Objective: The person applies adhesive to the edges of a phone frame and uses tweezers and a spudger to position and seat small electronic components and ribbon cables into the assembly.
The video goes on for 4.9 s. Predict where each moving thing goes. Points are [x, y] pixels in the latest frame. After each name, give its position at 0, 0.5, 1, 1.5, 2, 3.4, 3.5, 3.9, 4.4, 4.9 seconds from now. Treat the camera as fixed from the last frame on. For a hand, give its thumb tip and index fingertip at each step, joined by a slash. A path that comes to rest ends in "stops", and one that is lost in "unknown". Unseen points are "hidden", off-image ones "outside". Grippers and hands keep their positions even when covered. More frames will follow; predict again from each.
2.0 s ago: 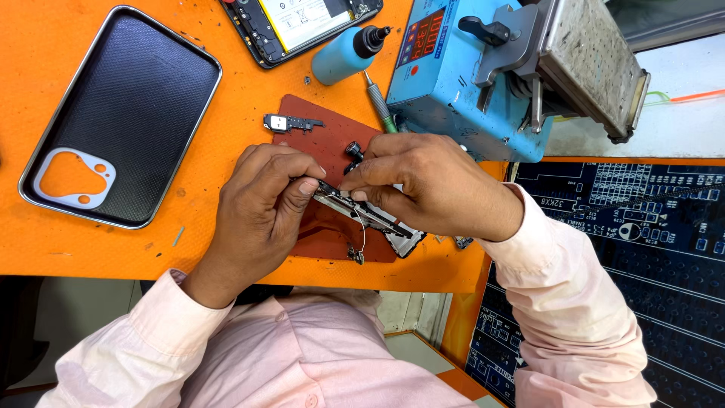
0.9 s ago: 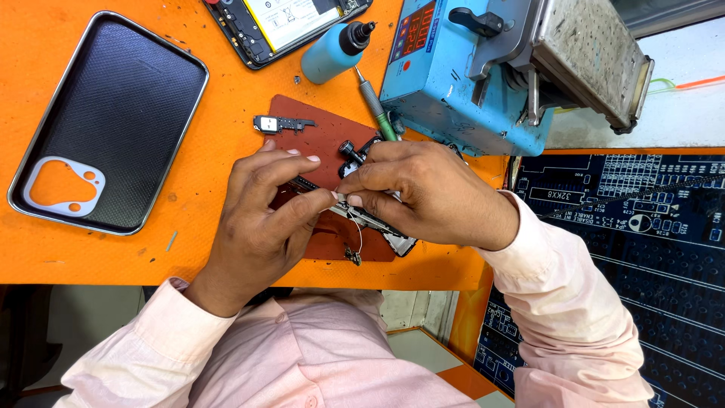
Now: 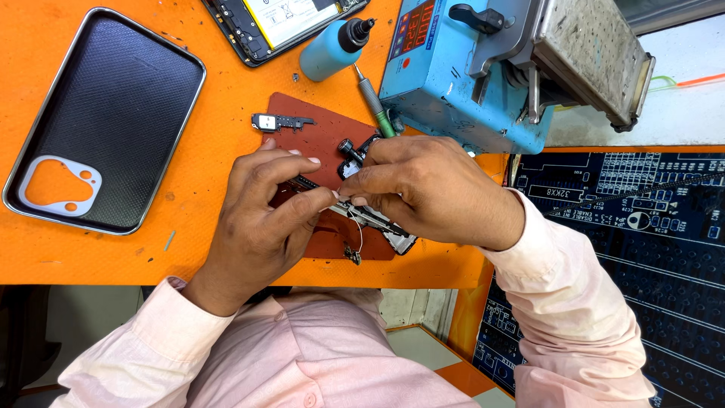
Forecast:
phone frame with circuit board: [347, 211] [347, 211] [347, 211] [347, 211] [347, 211] [341, 210] [343, 210] [348, 213] [335, 213] [325, 217]
left hand: [322, 206]/[332, 198] [321, 206]/[331, 198] [324, 205]/[330, 199] [322, 206]/[332, 198] [325, 208]/[333, 199] [327, 208]/[341, 197] [329, 210]/[339, 202] [331, 202]/[335, 192] [308, 183]/[320, 167] [274, 175]/[292, 148]
right hand: [364, 200]/[342, 192] [367, 201]/[347, 194] [365, 203]/[345, 193] [367, 202]/[344, 194] [371, 206]/[349, 196] [356, 221]/[355, 203] [366, 226]/[359, 210] [391, 185]/[391, 161] [355, 198]/[352, 183] [365, 186]/[354, 169]

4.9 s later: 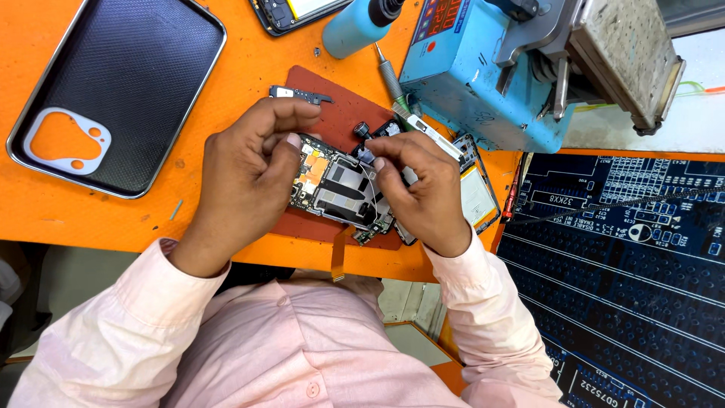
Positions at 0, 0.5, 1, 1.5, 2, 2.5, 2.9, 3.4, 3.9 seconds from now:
small board with orange ribbon cable and wires: [357, 235] [356, 237] [360, 235] [361, 240] [358, 238] [358, 237] [358, 234] [357, 230] [370, 208]
left hand: [293, 140]/[314, 112] [297, 137]/[313, 119] [294, 137]/[310, 119] [293, 136]/[309, 119] [289, 137]/[305, 118] [289, 140]/[306, 123] [296, 146]/[315, 132] [314, 172]/[341, 140] [336, 172]/[344, 157]
right hand: [382, 162]/[373, 143] [361, 174]/[362, 160] [358, 172]/[361, 162] [357, 173]/[358, 161] [356, 173]/[358, 162] [366, 187]/[357, 168] [370, 208]/[385, 175] [370, 218]/[384, 189] [393, 197]/[380, 184]

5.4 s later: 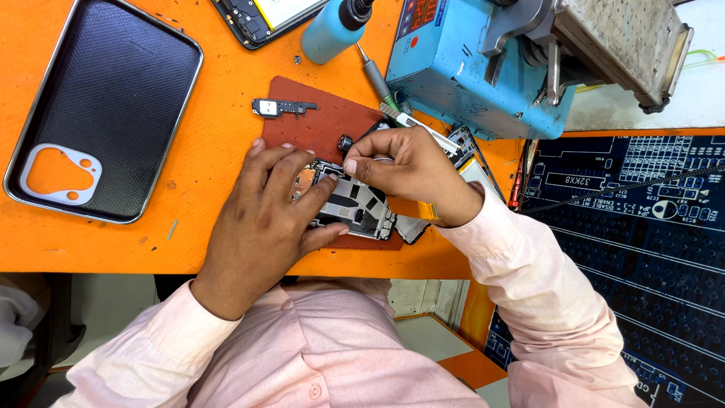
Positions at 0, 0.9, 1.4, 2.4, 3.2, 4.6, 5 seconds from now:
phone frame with circuit board: [338, 204] [349, 205] [351, 217] [319, 234] [333, 222] [342, 256] [340, 253]
small board with orange ribbon cable and wires: [421, 210] [488, 213] [507, 247] [300, 103] stops
blue squeeze bottle with black nozzle: [333, 31] [333, 31] [333, 31] [333, 31] [333, 31] [429, 193] [430, 191]
left hand: [342, 233]/[327, 184] [335, 249]/[343, 166] [329, 259]/[331, 186] [320, 282]/[274, 211] [334, 265]/[293, 193] [337, 262]/[328, 246] [338, 261]/[327, 246]
right hand: [352, 168]/[345, 167] [472, 164]/[451, 155] [473, 204]/[461, 199] [408, 163]/[418, 119] [372, 101]/[396, 44] [428, 207]/[433, 173] [437, 201]/[431, 176]

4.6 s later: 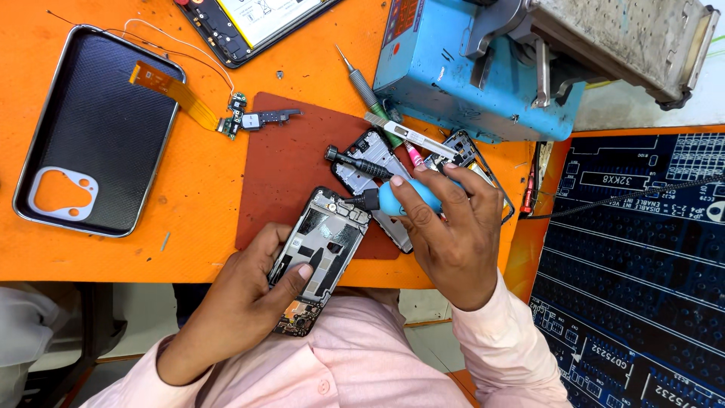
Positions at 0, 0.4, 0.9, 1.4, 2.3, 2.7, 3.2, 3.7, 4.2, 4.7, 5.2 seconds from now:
phone frame with circuit board: [316, 261] [313, 258] [337, 260] [398, 307] [297, 246] [298, 250] [256, 216] [255, 169] [253, 129] [236, 190] [302, 259]
blue squeeze bottle with black nozzle: [406, 198] [406, 197] [436, 218] [474, 301] [391, 193] [400, 193] [376, 163] hidden hidden hidden [429, 215]
left hand: [309, 267]/[304, 251] [310, 265]/[302, 251] [324, 276]/[326, 243] [394, 321]/[404, 294] [302, 241]/[295, 230] [304, 244]/[296, 232] [257, 228]/[254, 193] unknown
right hand: [400, 213]/[395, 180] [406, 207]/[392, 184] [428, 240]/[434, 207] [463, 300]/[477, 274] [397, 213]/[383, 179] [406, 214]/[393, 180] [405, 168]/[400, 131] outside outside outside [424, 234]/[429, 200]

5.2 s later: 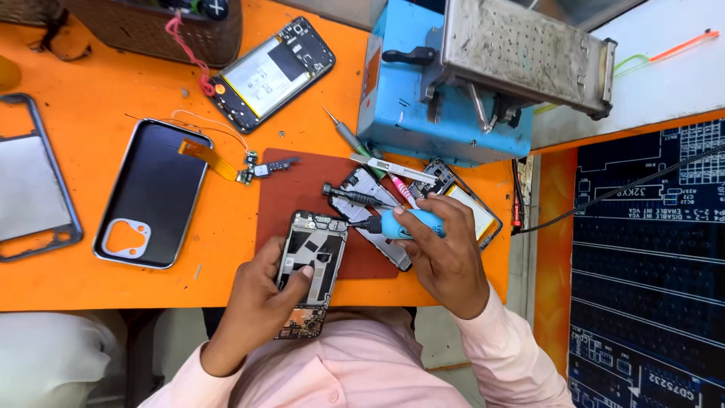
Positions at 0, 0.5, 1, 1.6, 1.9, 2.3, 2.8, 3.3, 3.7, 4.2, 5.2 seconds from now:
phone frame with circuit board: [308, 273] [308, 273] [308, 272] [306, 273] [305, 273] [308, 272] [309, 270] [312, 272] [305, 246] [307, 250] [295, 265]
blue squeeze bottle with black nozzle: [406, 224] [399, 225] [385, 222] [370, 216] [369, 219] [363, 217] [362, 218] [387, 212] [264, 7] outside hidden
silver utility knife: [399, 170] [399, 170] [399, 170] [399, 170] [399, 170] [399, 170] [399, 170] [399, 170] [399, 170] [399, 170] [385, 246]
left hand: [310, 267]/[305, 259] [310, 268]/[301, 263] [310, 270]/[303, 260] [308, 271]/[303, 258] [308, 272]/[303, 258] [308, 269]/[307, 256] [309, 269]/[305, 260] [310, 274]/[307, 256] [309, 270]/[286, 219] [301, 287]/[296, 216] [303, 298]/[304, 236]
right hand: [405, 241]/[397, 209] [403, 243]/[389, 214] [389, 241]/[376, 214] [373, 234]/[358, 207] [374, 237]/[358, 211] [375, 230]/[350, 212] [377, 232]/[348, 213] [372, 233]/[392, 178] [257, 21]/outside [329, 171]/[330, 162] [370, 256]/[356, 234]

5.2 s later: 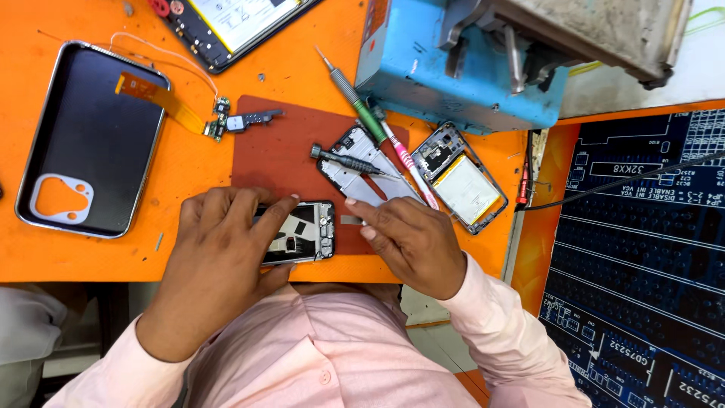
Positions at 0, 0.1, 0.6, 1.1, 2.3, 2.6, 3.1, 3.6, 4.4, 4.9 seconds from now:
silver utility knife: [391, 222] [385, 220] [372, 206] [368, 203] [371, 194] [371, 195] [371, 197] [371, 198] [372, 203] [374, 203]
right hand: [367, 229]/[354, 202] [359, 231]/[346, 210] [341, 218]/[329, 208] [337, 216]/[328, 209] [350, 215]/[330, 210] [350, 214]/[329, 209] [344, 216]/[328, 208] [349, 217]/[333, 213] [347, 219]/[331, 213] [348, 215]/[340, 210]

